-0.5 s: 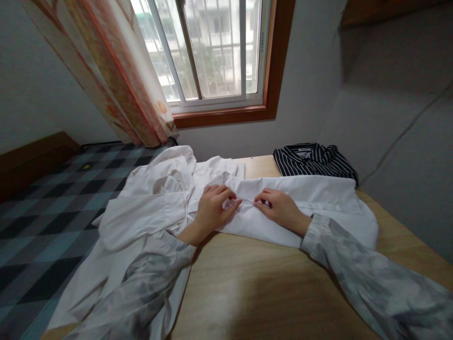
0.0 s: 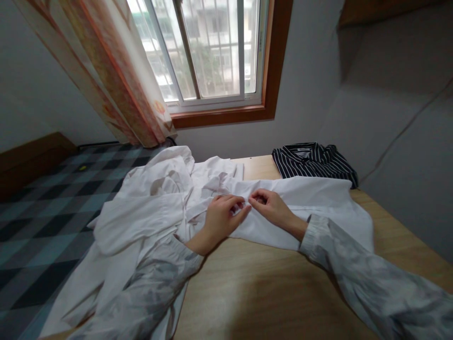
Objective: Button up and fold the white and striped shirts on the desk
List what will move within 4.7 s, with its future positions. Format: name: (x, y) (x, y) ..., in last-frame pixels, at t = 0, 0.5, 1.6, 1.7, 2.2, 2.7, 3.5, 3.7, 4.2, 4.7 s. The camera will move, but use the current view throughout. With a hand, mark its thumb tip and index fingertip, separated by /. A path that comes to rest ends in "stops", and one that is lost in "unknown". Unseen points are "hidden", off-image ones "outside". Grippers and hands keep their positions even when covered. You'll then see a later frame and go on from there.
left hand: (250, 208)/(247, 204) (246, 207)/(246, 208) (247, 213)/(248, 210) (244, 212)/(246, 210) (240, 214)/(241, 211) (277, 210)/(269, 211) (273, 211)/(275, 212) (273, 214)/(275, 212) (266, 213)/(264, 212) (272, 210)/(275, 209)
right hand: (249, 200)/(249, 202) (248, 203)/(247, 205) (251, 199)/(251, 202) (256, 193)/(256, 195) (276, 211)/(275, 208) (278, 200)/(280, 205) (276, 202)/(275, 205) (278, 197)/(278, 200) (296, 209)/(295, 208) (292, 200)/(292, 203)

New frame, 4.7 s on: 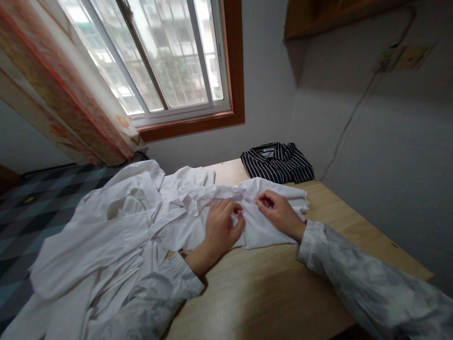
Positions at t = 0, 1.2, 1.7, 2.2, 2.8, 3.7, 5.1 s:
white button-up shirt: (246, 210) (239, 213) (237, 211) (234, 212) (237, 207) (229, 218) (218, 239)
left hand: (240, 215)/(241, 213) (245, 219)/(240, 228) (225, 207)/(228, 213) (217, 203)/(218, 200) (245, 243)/(246, 244) (190, 208)/(186, 205) (166, 203)/(169, 199)
right hand: (257, 202)/(258, 205) (250, 210)/(251, 214) (270, 186)/(271, 189) (266, 216)/(264, 209) (275, 183)/(282, 184) (264, 183)/(267, 194) unknown

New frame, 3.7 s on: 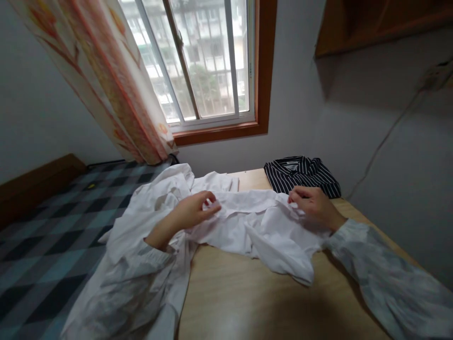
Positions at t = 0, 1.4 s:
white button-up shirt: (255, 222) (242, 239)
left hand: (222, 208)/(217, 205) (203, 201)/(202, 197)

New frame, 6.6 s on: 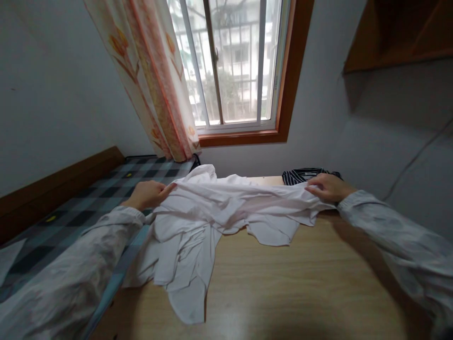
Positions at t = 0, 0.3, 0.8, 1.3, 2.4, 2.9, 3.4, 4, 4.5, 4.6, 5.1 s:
white button-up shirt: (239, 203) (240, 203) (251, 205) (242, 200) (230, 195) (213, 197) (198, 185) (207, 194) (203, 188) stops
black shirt with white stripes: (304, 176) (304, 176) (304, 176) (304, 176) (304, 176) (304, 176) (304, 176) (304, 176) (319, 184) (320, 184) (297, 198)
left hand: (175, 186)/(166, 197) (183, 192)/(171, 196) (249, 205)/(241, 183) (230, 177)/(226, 183) (210, 188)/(210, 178) (202, 170)/(203, 169) (185, 187)/(180, 185) (217, 201)/(220, 187) (231, 217)/(231, 218) (224, 218)/(224, 218) (245, 206)/(242, 210)

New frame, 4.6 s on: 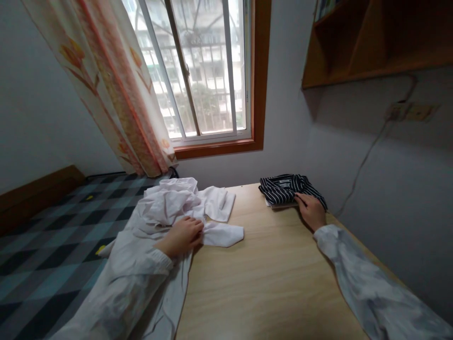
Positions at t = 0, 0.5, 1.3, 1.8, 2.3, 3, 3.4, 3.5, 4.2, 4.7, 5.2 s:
black shirt with white stripes: (291, 191) (270, 208) (256, 210) (240, 236) (236, 238) (232, 237) (231, 237) (232, 237) (231, 233) stops
left hand: (199, 238)/(200, 238) (220, 222)/(218, 226) (225, 203)/(225, 204) (213, 219)/(213, 216) (225, 217)/(225, 209) (227, 216)/(228, 214) (231, 218)/(230, 215) (230, 217)/(231, 215) (221, 208)/(221, 209) (236, 225)/(234, 226) (233, 220)/(234, 223)
right hand: (295, 198)/(292, 194) (273, 217)/(269, 212) (282, 192)/(280, 188) (259, 201)/(260, 194) (229, 221)/(236, 217) (233, 214)/(232, 216) (232, 213)/(233, 216) (232, 213)/(232, 215) (240, 203)/(242, 206) (237, 205)/(239, 206) (237, 221)/(238, 222)

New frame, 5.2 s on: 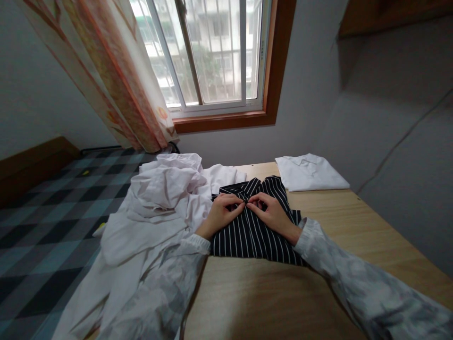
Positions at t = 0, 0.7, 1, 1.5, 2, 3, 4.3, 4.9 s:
black shirt with white stripes: (251, 225) (252, 225) (252, 225) (252, 223) (255, 215) stops
left hand: (244, 204)/(245, 207) (245, 208)/(244, 209) (246, 206)/(245, 208) (249, 209)/(248, 203) (242, 195)/(239, 193) (251, 210)/(257, 213) (249, 206)/(254, 209) (249, 204)/(253, 210)
right hand: (249, 205)/(250, 206) (250, 206)/(252, 209) (250, 206)/(250, 208) (251, 203)/(252, 204) (262, 190)/(263, 191) (253, 207)/(255, 210) stops

